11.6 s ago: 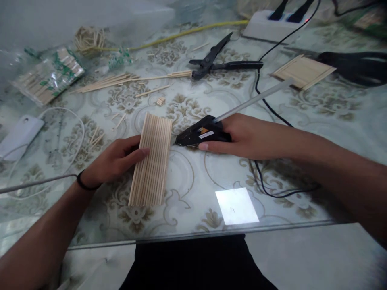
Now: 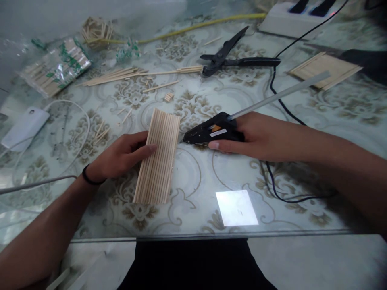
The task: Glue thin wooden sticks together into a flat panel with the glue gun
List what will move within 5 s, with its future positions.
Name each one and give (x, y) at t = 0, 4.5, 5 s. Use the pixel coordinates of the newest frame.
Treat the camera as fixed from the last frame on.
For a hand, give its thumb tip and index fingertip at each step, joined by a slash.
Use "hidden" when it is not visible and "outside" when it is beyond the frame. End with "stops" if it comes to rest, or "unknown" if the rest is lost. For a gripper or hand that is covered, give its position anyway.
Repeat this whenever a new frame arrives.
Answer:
left hand: (159, 148)/(153, 155) (160, 147)/(158, 152) (161, 146)/(162, 148)

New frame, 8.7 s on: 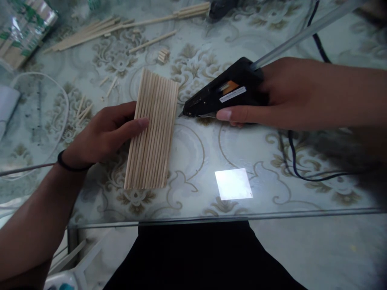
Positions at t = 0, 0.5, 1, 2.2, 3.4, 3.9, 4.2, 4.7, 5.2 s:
black hot glue gun: hidden hidden (229, 88) (230, 85) (225, 93) (221, 97) stops
left hand: (148, 122)/(156, 123) (149, 121)/(155, 124) (149, 121)/(153, 126) (149, 120)/(152, 126) (145, 123)/(144, 132) stops

